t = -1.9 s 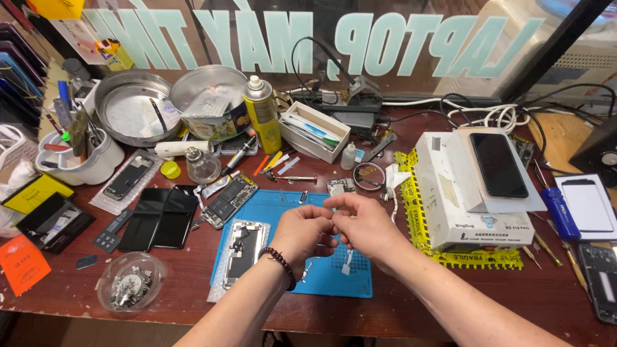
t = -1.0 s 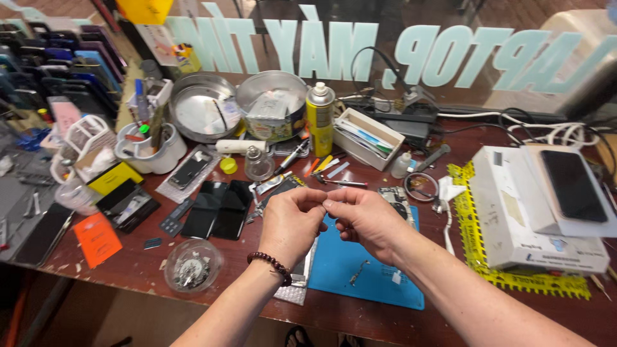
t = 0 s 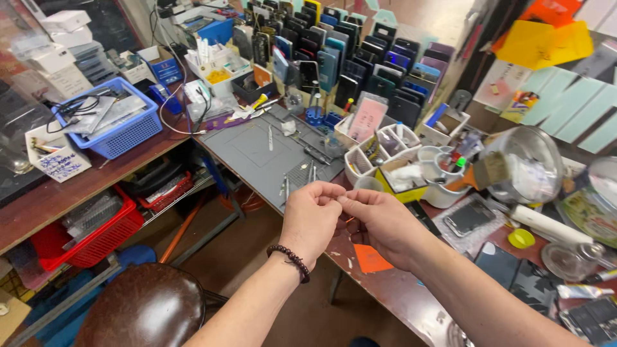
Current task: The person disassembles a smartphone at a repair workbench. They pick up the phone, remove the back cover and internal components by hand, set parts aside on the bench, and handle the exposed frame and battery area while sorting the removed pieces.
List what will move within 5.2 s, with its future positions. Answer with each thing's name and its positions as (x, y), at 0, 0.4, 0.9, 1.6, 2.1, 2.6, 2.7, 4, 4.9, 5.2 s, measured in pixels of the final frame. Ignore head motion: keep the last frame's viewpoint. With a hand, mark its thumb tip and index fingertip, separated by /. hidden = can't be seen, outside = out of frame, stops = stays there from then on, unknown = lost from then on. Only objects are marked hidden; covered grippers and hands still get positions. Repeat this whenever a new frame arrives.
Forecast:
silver phone housing with stripped back: hidden hidden hidden (238, 13) (243, 22) (259, 16) (249, 10) (201, 51) (172, 76) (123, 79)
empty phone housing with charging coil: hidden hidden hidden (242, 7) (247, 17) (262, 12) (253, 8) (205, 48) (176, 72) (130, 76)
left hand: (336, 202)/(343, 194) (212, 118)/(220, 114) (298, 93)/(303, 91) (276, 70)/(278, 74) (259, 24)/(240, 16) (273, 24)/(260, 18) (267, 20)/(251, 13) (226, 54)/(207, 38) (210, 81)/(185, 61) unknown
right hand: (342, 200)/(335, 207) (218, 116)/(214, 122) (317, 81)/(313, 83) (299, 77)/(297, 79) (288, 70)/(286, 74) (290, 49)/(289, 54) (286, 50)/(285, 53) (246, 132)/(248, 134) (228, 196)/(230, 195) (215, 211)/(221, 209)

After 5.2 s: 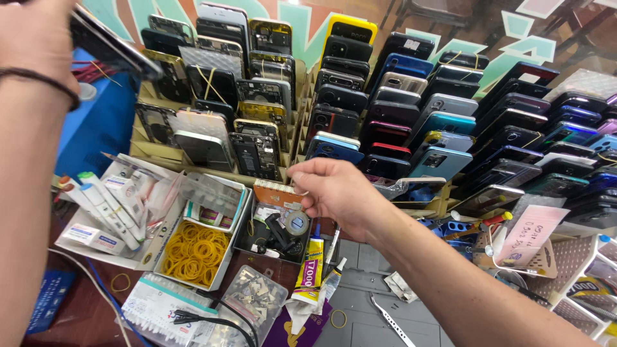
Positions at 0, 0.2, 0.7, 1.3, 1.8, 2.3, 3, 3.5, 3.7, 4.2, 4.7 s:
silver phone housing with stripped back: (121, 70) (129, 96) outside outside outside outside outside hidden hidden hidden outside
empty phone housing with charging coil: (127, 64) (139, 91) outside hidden hidden outside hidden hidden hidden hidden outside
right hand: (296, 176)/(288, 174) (305, 188)/(296, 176) outside outside outside outside outside outside outside outside outside

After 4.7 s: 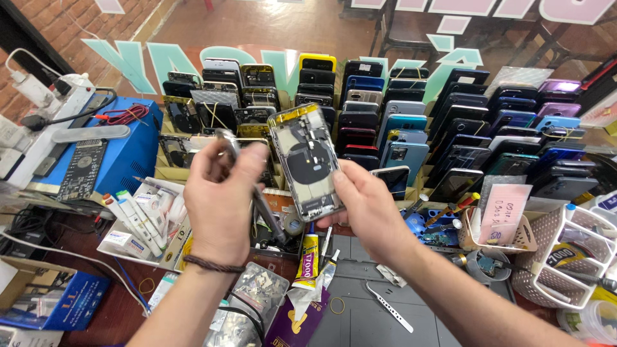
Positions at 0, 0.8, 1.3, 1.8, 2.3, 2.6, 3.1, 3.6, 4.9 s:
silver phone housing with stripped back: (256, 191) (74, 211) (2, 230) outside outside outside outside outside outside
empty phone housing with charging coil: (307, 162) outside outside outside outside hidden hidden hidden hidden
left hand: (260, 154)/(234, 138) (2, 168)/(80, 176) outside/(14, 195) outside outside outside outside outside outside
right hand: (333, 173)/(313, 164) (129, 149)/(127, 146) (74, 62)/(74, 77) (8, 89)/(20, 91) outside outside outside outside outside

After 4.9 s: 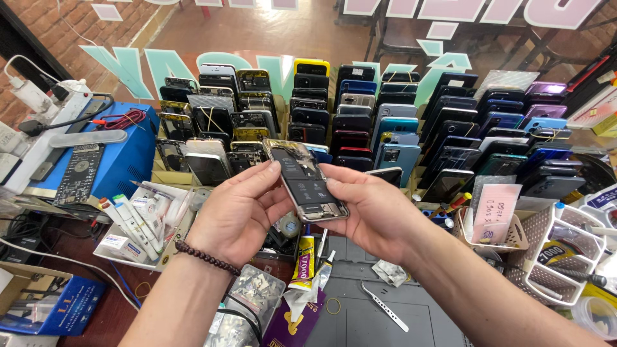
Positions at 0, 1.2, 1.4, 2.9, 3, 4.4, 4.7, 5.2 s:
silver phone housing with stripped back: (305, 180) (321, 175) (321, 176) (318, 169) (315, 168) (319, 165) (318, 158) (320, 159)
black L-shaped phone battery: (303, 183) hidden hidden (315, 177) (313, 175) (317, 172) stops
left hand: (272, 165)/(285, 161) (287, 170)/(294, 176) (288, 173)/(295, 177) (305, 171)/(304, 149) (304, 169)/(304, 148) (303, 164)/(304, 147) (306, 162)/(304, 142) (310, 166)/(309, 147)
right hand: (330, 176)/(307, 167) (340, 168)/(327, 174) (343, 165)/(328, 173) (341, 176)/(328, 175) (348, 165)/(328, 171) (353, 160)/(330, 164) stops

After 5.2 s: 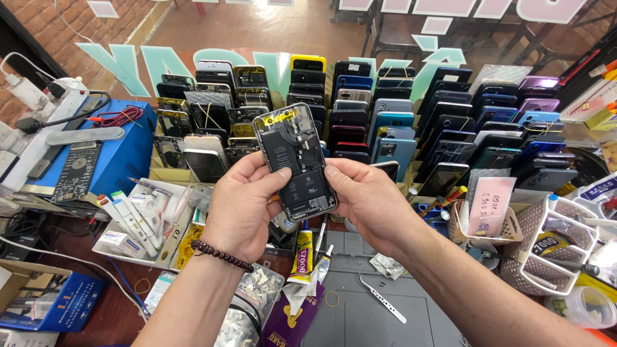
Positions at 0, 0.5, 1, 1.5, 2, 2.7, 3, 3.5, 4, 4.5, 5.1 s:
silver phone housing with stripped back: (295, 163) (304, 162) (310, 161) (326, 151) (330, 152) (305, 181) (306, 179) (306, 177) (329, 172) (338, 163) (331, 154)
black L-shaped phone battery: (293, 172) (300, 172) (307, 169) hidden hidden hidden hidden hidden hidden hidden hidden
left hand: (285, 170)/(284, 151) (295, 179)/(292, 161) (299, 179)/(297, 160) (319, 173)/(320, 151) (333, 177)/(326, 159) (281, 136)/(281, 125) (269, 130)/(273, 130) (275, 138)/(279, 122) (268, 132)/(272, 117) (280, 142)/(286, 137) (276, 141)/(279, 141)
right hand: (328, 166)/(306, 164) (330, 166)/(311, 157) (333, 166)/(314, 157) (321, 175)/(302, 173) (317, 181)/(295, 177) (314, 185)/(295, 190) (308, 190)/(285, 199) (311, 189)/(291, 197) (326, 184)/(294, 199) (339, 172)/(306, 190) (332, 164)/(311, 174)

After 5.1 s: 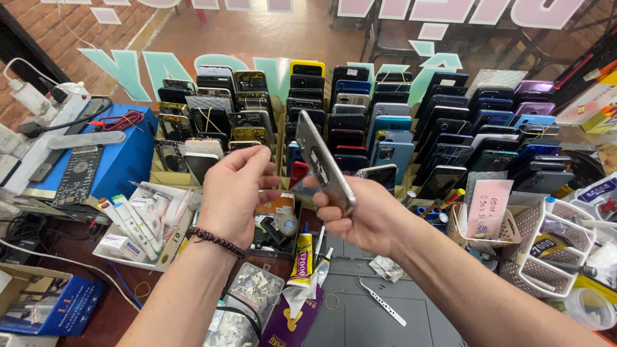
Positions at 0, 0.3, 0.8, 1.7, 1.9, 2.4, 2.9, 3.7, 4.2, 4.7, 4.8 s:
silver phone housing with stripped back: (324, 164) (302, 161) (299, 158) (529, 203) outside outside outside outside outside outside outside
black L-shaped phone battery: hidden (300, 166) (298, 164) (569, 222) outside outside outside outside outside outside outside
left hand: (269, 151)/(273, 151) (295, 168)/(305, 161) (285, 165)/(299, 158) (519, 217)/(536, 217) outside outside outside outside outside outside outside
right hand: (325, 174)/(304, 183) (330, 155)/(313, 162) (331, 167)/(318, 173) (527, 246)/(570, 226) outside outside outside outside outside outside outside

